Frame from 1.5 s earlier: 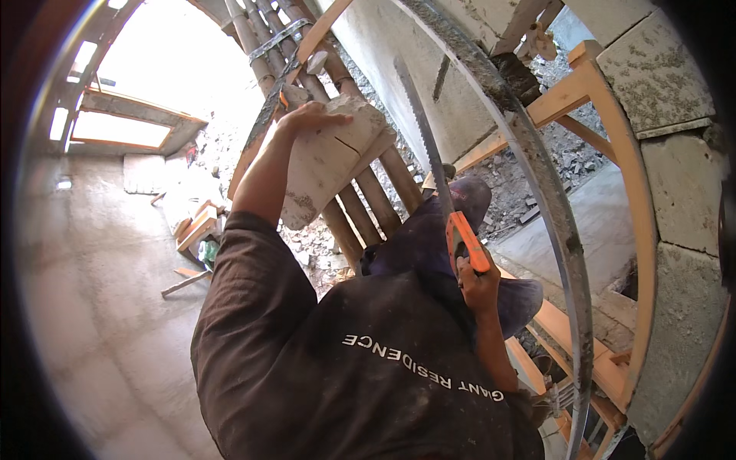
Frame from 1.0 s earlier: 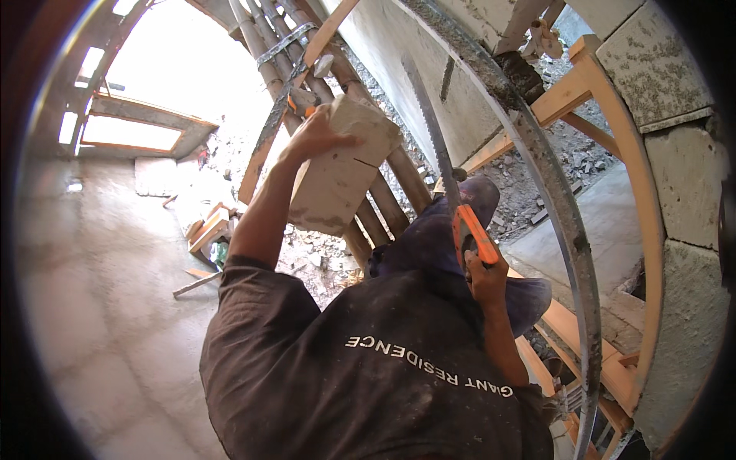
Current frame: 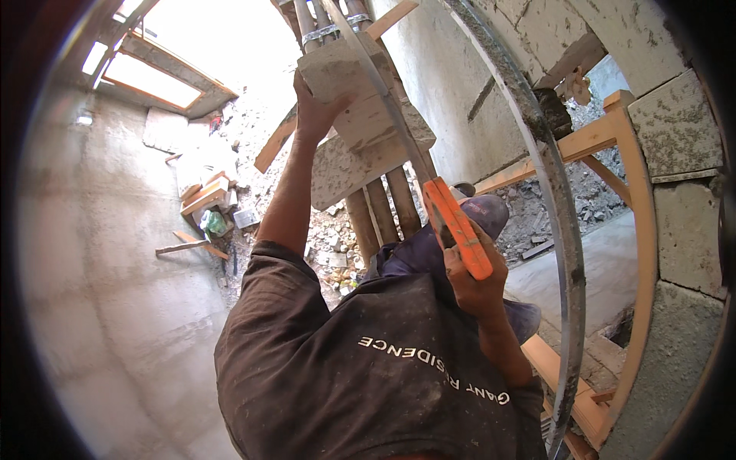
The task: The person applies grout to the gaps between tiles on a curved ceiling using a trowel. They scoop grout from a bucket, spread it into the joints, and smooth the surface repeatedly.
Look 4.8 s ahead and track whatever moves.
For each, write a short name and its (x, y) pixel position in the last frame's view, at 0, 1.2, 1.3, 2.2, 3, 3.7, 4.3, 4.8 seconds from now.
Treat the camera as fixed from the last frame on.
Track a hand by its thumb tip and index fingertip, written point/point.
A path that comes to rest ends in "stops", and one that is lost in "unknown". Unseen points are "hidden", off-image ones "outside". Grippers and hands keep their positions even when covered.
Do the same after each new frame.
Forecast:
light grey notched concrete block: (351, 90) (359, 92) (353, 94) (365, 90) (361, 102) (357, 98) (356, 105) (354, 105)
hand saw with orange handle: (423, 170) (400, 151) (397, 167) (434, 224) (418, 209) (416, 209) (376, 128) (372, 136)
left hand: (354, 97)/(305, 65) (308, 58)/(315, 56) (301, 64)/(306, 62) (322, 41)/(322, 47) (319, 58)/(319, 66) (314, 59)/(314, 66) (316, 63)/(319, 70) (312, 66)/(314, 71)
right hand: (449, 256)/(462, 217) (435, 242)/(437, 219) (431, 252)/(431, 229) (454, 289)/(457, 257) (445, 270)/(452, 233) (450, 293)/(455, 264) (408, 195)/(410, 171) (413, 214)/(412, 184)

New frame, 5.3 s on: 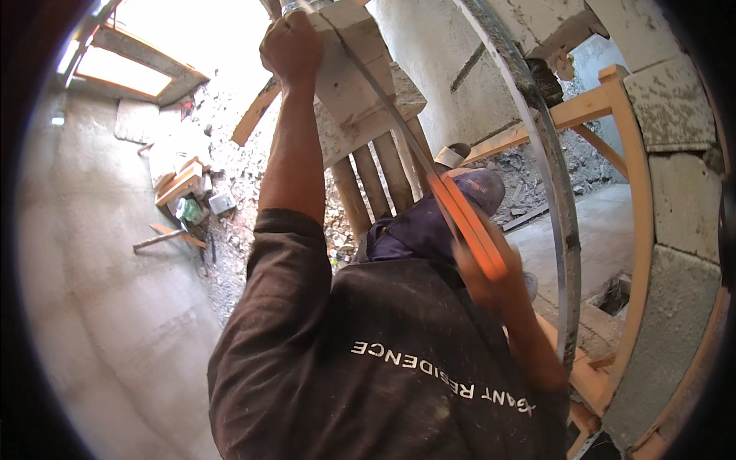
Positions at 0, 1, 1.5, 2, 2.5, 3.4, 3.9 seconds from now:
light grey notched concrete block: (345, 67) (348, 70) (342, 75) (305, 113) (304, 108) (571, 48) (575, 56)
hand saw with orange handle: (421, 159) (392, 120) (465, 97) (406, 73) (382, 67) stops
left hand: (299, 20)/(299, 27) (309, 30)/(308, 38) (311, 39)/(282, 29) (244, 58)/(262, 69) (238, 52)/(258, 52) (582, 50)/outside (588, 59)/(567, 8)
right hand: (461, 247)/(463, 208) (427, 200)/(432, 162) (487, 152)/(484, 154) (423, 148)/(433, 110) (383, 140)/(405, 92) (542, 89)/(582, 91) (555, 98)/(576, 102)

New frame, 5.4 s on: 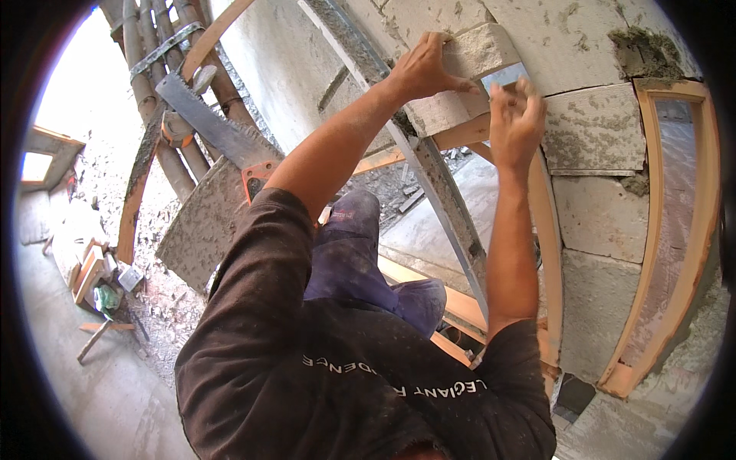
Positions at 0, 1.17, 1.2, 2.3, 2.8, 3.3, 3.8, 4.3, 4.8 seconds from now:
light grey notched concrete block: (458, 78) (471, 63) (472, 64) (457, 70) (461, 61) (165, 197) (213, 204) (224, 190) (222, 194)
hand saw with orange handle: (233, 140) (233, 140) (233, 140) (233, 140) (233, 140) (241, 155) (315, 168) (347, 232) (354, 266)
left hand: (472, 93)/(444, 35) (464, 93)/(437, 52) (463, 92)/(436, 52) (463, 78)/(432, 27) (477, 68)/(437, 13) (177, 185)/(148, 131) (220, 198)/(204, 142) (255, 173)/(245, 130) (260, 175)/(244, 134)
right hand: (487, 85)/(518, 79) (477, 66)/(501, 48) (475, 68)/(500, 49) (440, 289)/(444, 282) (429, 290)/(434, 282) (282, 213)/(294, 173) (347, 229)/(352, 196) (363, 285)/(369, 256) (372, 321)/(376, 292)

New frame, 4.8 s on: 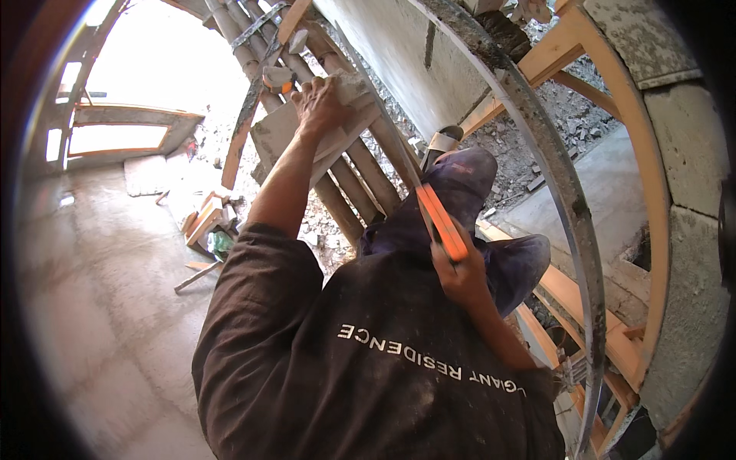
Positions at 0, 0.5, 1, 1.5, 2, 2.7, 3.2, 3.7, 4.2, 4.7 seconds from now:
light grey notched concrete block: (316, 127) (317, 125) (316, 123) (315, 127) (314, 128) (311, 125) (246, 155) (247, 116) outside outside
hand saw with orange handle: (409, 169) (412, 170) (388, 119) (387, 121) (408, 164) (396, 138) (308, 47) (299, 67) stops
left hand: (352, 110)/(335, 76) (354, 103)/(336, 71) (352, 109)/(339, 75) (350, 107)/(337, 75) (350, 107)/(335, 76) (349, 105)/(327, 74) (248, 148)/(212, 130) (224, 100)/(215, 92) outside outside
right hand: (439, 252)/(448, 220) (450, 243)/(455, 209) (418, 176)/(419, 153) (416, 179)/(417, 159) (444, 232)/(449, 203) (426, 197)/(433, 168) (344, 107)/(339, 78) (353, 121)/(370, 87) (498, 57)/(520, 47) (518, 59)/(526, 63)

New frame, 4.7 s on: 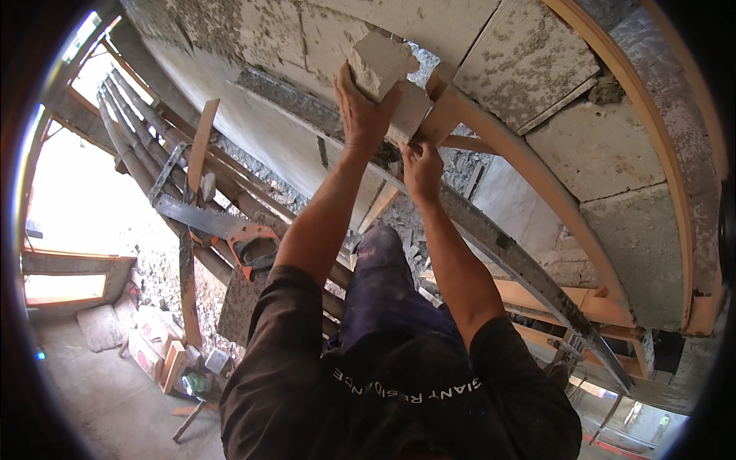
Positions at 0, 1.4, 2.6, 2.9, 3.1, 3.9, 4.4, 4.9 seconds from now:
light grey notched concrete block: (390, 87) (396, 85) (399, 74) (394, 89) (397, 88) stops
left hand: (402, 90)/(345, 63) (403, 90)/(353, 61) (421, 79)/(364, 60) (402, 126)/(354, 114) (421, 144)/(366, 109) (416, 145)/(366, 104) (411, 148)/(361, 106) (412, 152)/(366, 108)
right hand: (404, 146)/(412, 144) (408, 139)/(415, 139) (423, 113)/(430, 95) (419, 117)/(419, 96) (419, 113)/(419, 90) (421, 109)/(420, 92) (402, 94)/(418, 88) (391, 63)/(414, 63)

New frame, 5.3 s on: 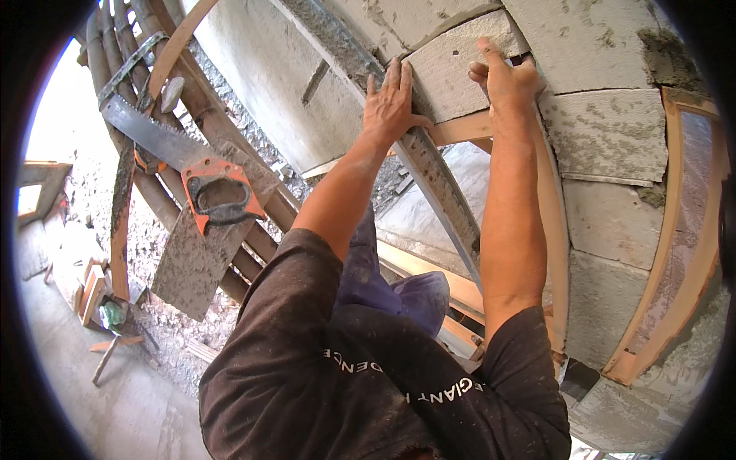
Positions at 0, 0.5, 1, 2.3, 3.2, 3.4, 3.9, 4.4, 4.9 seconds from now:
light grey notched concrete block: (457, 69) (456, 69) (460, 68) (471, 62) (465, 59) (470, 67) (448, 56) hidden hidden
trowel with wooden handle: hidden hidden hidden hidden hidden hidden (461, 425) (449, 406) (451, 402)
left hand: (430, 127)/(404, 62) (429, 119)/(406, 61) (434, 118)/(408, 62) (486, 67)/(484, 23) (490, 43)/(491, 16) (489, 51)/(494, 21) (475, 45)/(478, 9) (335, 44)/(326, 38) (451, 263)/(455, 258)
right hand: (483, 40)/(498, 51) (483, 41)/(497, 51) (488, 42)/(494, 55) (458, 112)/(474, 87) (448, 119)/(457, 99) (454, 191)/(465, 165) (452, 350)/(454, 344) (462, 404)/(459, 408) (457, 406)/(454, 406)

